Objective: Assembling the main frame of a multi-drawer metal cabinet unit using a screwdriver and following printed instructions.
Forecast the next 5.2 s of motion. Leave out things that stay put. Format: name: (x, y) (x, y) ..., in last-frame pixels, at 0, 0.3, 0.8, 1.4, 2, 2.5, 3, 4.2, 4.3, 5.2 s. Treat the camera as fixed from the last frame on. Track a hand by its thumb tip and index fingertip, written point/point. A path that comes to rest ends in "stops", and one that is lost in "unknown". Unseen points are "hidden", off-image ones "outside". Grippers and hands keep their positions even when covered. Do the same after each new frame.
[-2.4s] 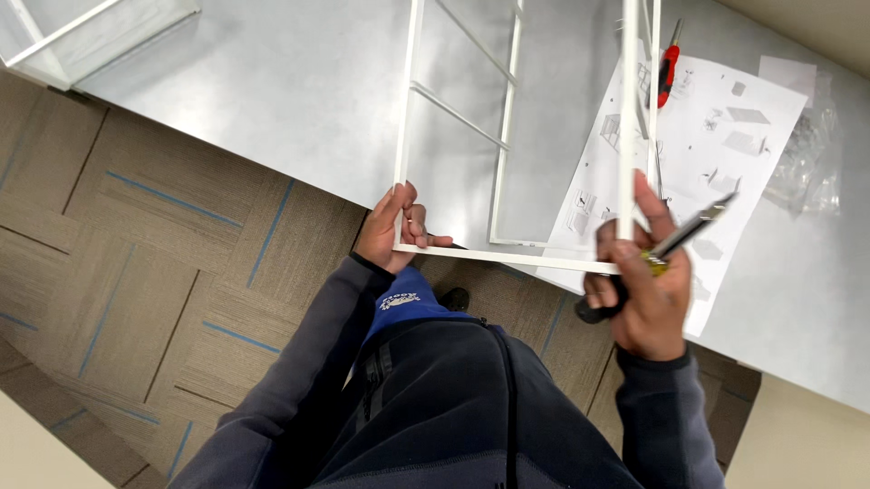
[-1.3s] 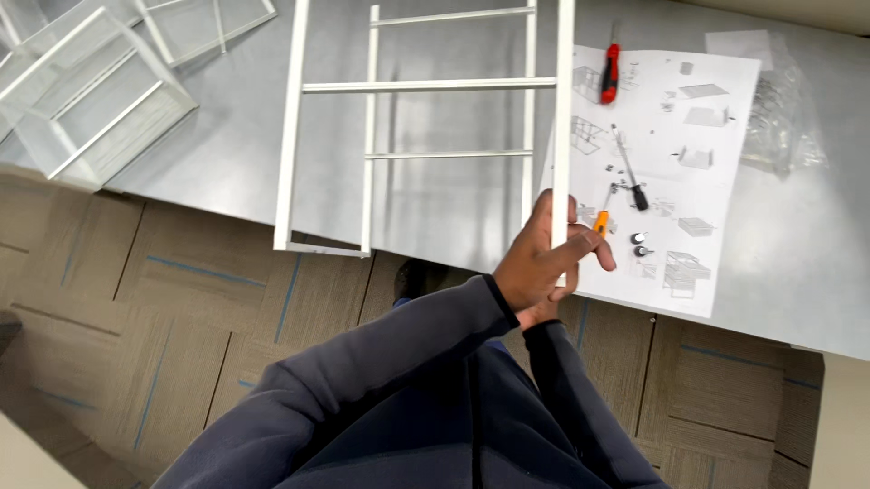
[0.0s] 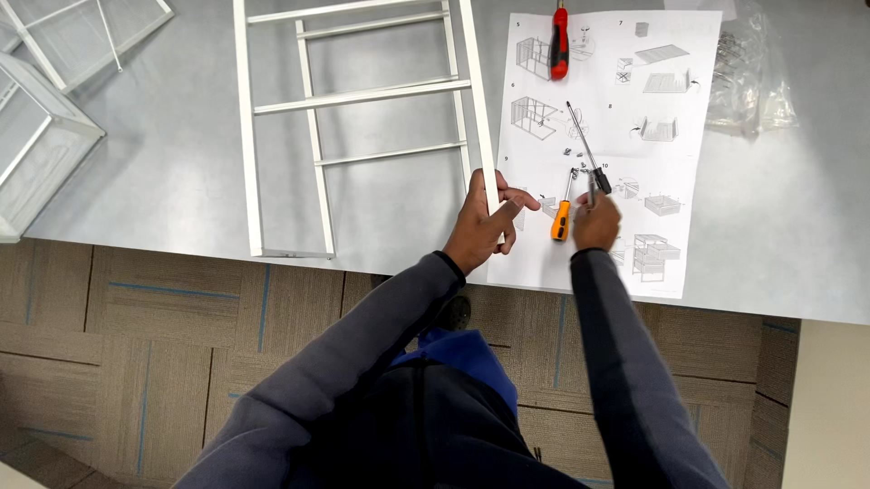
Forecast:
black and yellow-green screwdriver: (591, 198) (604, 189) (587, 184) (515, 302) (520, 324) (512, 340) (521, 334) (518, 304) (519, 304) (528, 277)
small metal screw: hidden hidden hidden hidden hidden hidden (509, 271) (509, 239) (509, 237) (522, 222)
left hand: (517, 199)/(505, 187) (455, 245)/(449, 227) (391, 304)/(393, 300) (489, 293)/(495, 286) (506, 303)/(504, 295) (496, 278)/(497, 273) (512, 264)/(514, 260) (514, 237)/(512, 237) (515, 235)/(513, 236) (537, 188)/(527, 169)
right hand: (584, 208)/(579, 205) (605, 201)/(607, 187) (592, 194)/(598, 187) (499, 278)/(502, 283) (510, 299)/(509, 300) (515, 344)/(509, 308) (510, 348)/(523, 312) (507, 315)/(527, 290) (509, 314)/(529, 290) (521, 297)/(544, 287)

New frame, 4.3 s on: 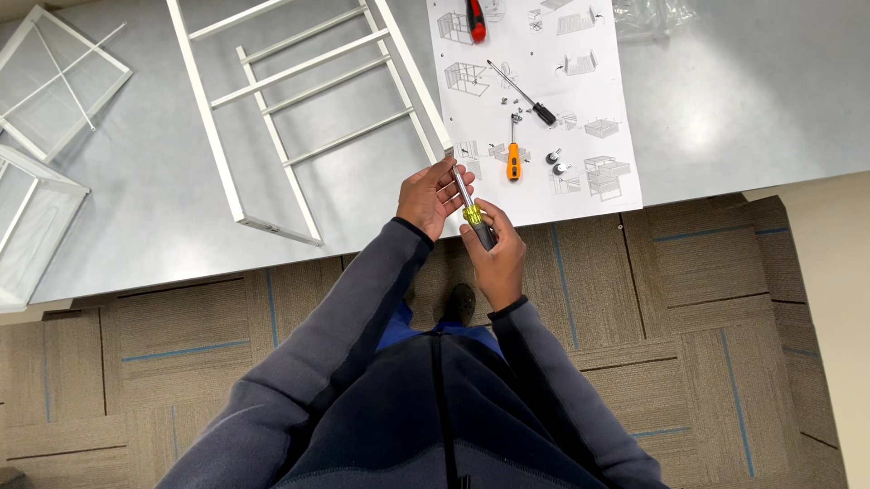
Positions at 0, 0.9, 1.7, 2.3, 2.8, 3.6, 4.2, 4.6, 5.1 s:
white metal cabinet frame: (315, 90) (305, 84) (300, 81) (289, 94) (286, 97) (291, 101) stops
black and yellow-green screwdriver: (472, 213) (475, 192) (475, 196) (488, 207) stops
small metal screw: (451, 163) (455, 142) (456, 139) (460, 154) stops
left hand: (455, 158)/(455, 163) (460, 110)/(450, 100) (460, 107)/(449, 83) (464, 125)/(445, 99) stops
right hand: (464, 224)/(478, 201) (476, 213)/(491, 196) (491, 196)/(465, 213) (482, 231)/(500, 228) (509, 209)/(488, 232) (516, 231)/(508, 231) (520, 228)/(504, 233) (498, 228)/(514, 218) (508, 215)/(483, 228)

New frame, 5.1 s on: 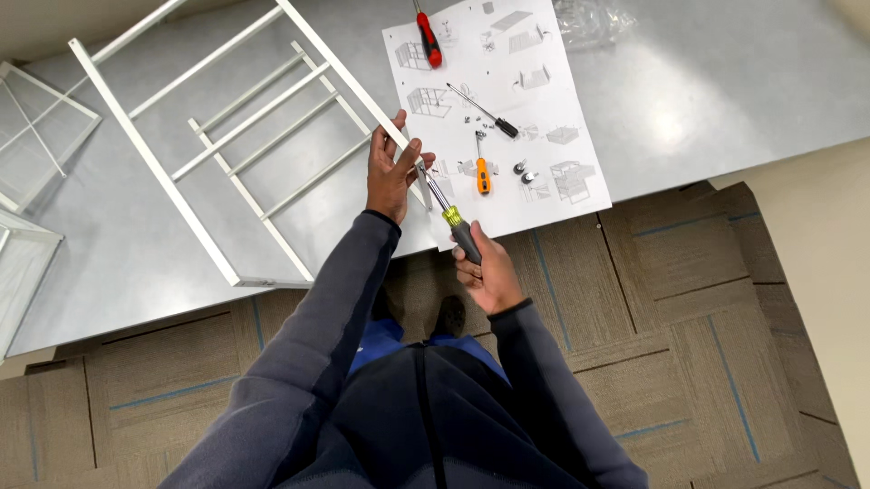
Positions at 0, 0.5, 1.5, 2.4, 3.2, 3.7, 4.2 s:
right hand: (473, 221)/(451, 236) (471, 225)/(450, 226) (461, 224)/(458, 220) (466, 214)/(446, 211) (451, 210)/(453, 194) (456, 204)/(427, 206) (445, 209)/(450, 191)

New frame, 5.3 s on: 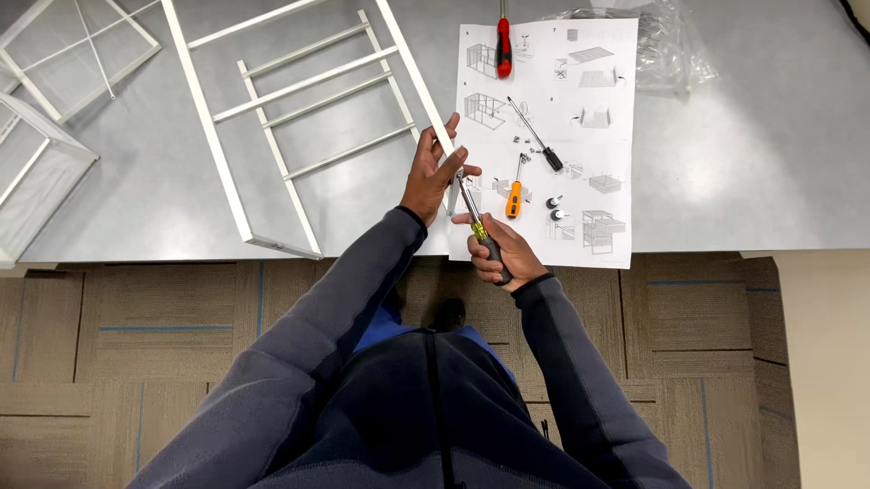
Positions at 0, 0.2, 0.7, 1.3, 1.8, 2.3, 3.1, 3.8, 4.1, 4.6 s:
white metal cabinet frame: (314, 95) (314, 94) (312, 92) (321, 99) (312, 107) (312, 107) (317, 99) (332, 84) stops
black and yellow-green screwdriver: (480, 230) (480, 227) (475, 231) (529, 219) (536, 172) (523, 163) (535, 251) (414, 254) (389, 259) (372, 299)
left hand: (465, 148)/(452, 135) (464, 147)/(453, 135) (458, 145)/(449, 131) (465, 137)/(457, 123) (377, 228)/(375, 213) (303, 329)/(305, 321) (246, 245)/(264, 227) (380, 251)/(391, 244) (355, 256)/(363, 250) (322, 267)/(329, 260)
right hand: (485, 214)/(458, 218) (466, 227)/(476, 207) (473, 212)/(452, 208) (517, 217)/(514, 216) (532, 179)/(533, 169) (522, 173)/(529, 165) (521, 254)/(523, 251) (388, 256)/(394, 251) (360, 260)/(364, 254) (351, 303)/(346, 282)

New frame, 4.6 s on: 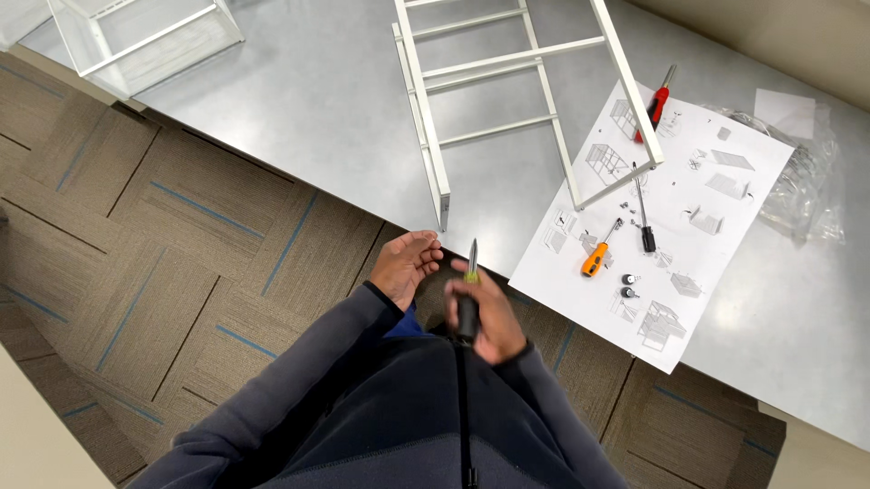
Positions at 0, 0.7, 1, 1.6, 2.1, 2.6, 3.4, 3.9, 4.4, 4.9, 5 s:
white metal cabinet frame: (508, 84) (508, 84) (508, 84) (508, 84) (508, 84) (508, 84) (508, 84) (509, 65) (507, 65) (505, 71) (505, 73)
black and yellow-green screwdriver: (470, 288) (466, 283) (467, 277) (469, 271) (469, 259) (466, 256) (467, 253) (464, 253) (466, 258) (474, 270) (474, 276)
small metal screw: hidden (447, 230) (448, 226) (447, 220) (449, 207) (448, 204) (449, 200) (448, 197) (447, 202) (455, 215) (456, 220)
left hand: (432, 238)/(437, 235) (447, 222)/(450, 221) (448, 218)/(452, 217) (446, 215)/(450, 214) (448, 206)/(456, 204) (446, 202)/(456, 202) (446, 201)/(450, 205) (449, 137)/(452, 140) (466, 166)/(453, 155) (469, 175)/(457, 166) (469, 179)/(458, 171)
right hand: (454, 283)/(450, 262) (458, 296)/(469, 256) (461, 291)/(471, 256) (469, 283)/(471, 257) (463, 270)/(475, 240) (467, 268)/(476, 244) (467, 263)/(473, 245) (458, 270)/(474, 265) (456, 277)/(477, 273) (471, 282)/(473, 286) (494, 280)/(460, 292)

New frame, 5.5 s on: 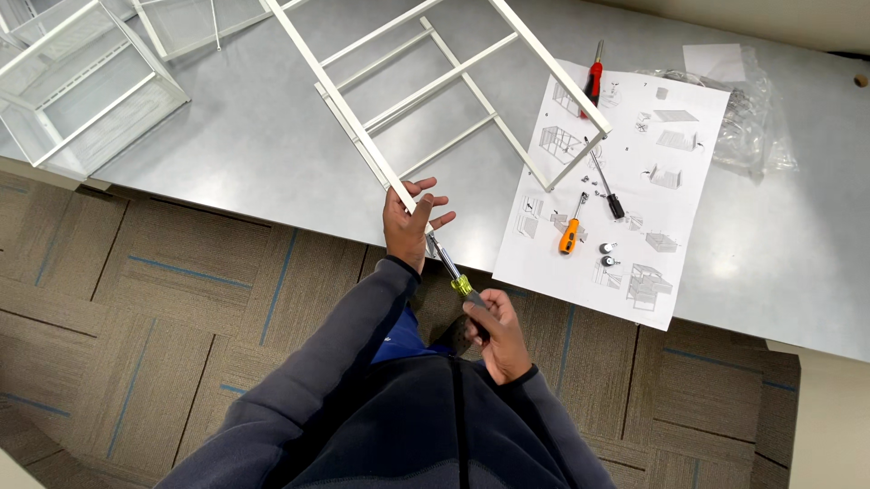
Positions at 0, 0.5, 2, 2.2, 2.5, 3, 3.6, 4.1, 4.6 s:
black and yellow-green screwdriver: (461, 285) (473, 277) (466, 282) (456, 281) (463, 277) (457, 275) (449, 281) (446, 273) (441, 271)
small metal screw: (430, 235) (432, 234) (430, 237) (426, 231) (427, 232) (426, 229) (425, 229) (415, 224) (415, 224)
left hand: (430, 194)/(417, 191) (428, 192)/(417, 191) (425, 193)/(416, 193) (422, 189)/(413, 190) (422, 190)/(413, 189) (422, 186)/(413, 186) (420, 189)/(413, 189) (410, 182)/(404, 184) (410, 181)/(404, 184)
right hand: (472, 296)/(473, 301) (484, 297)/(498, 291) (466, 308)/(489, 296) (486, 291)/(458, 304) (472, 288)/(476, 286) (482, 280)/(451, 286) (455, 290)/(440, 283) (461, 272)/(434, 264) (444, 277)/(439, 252)

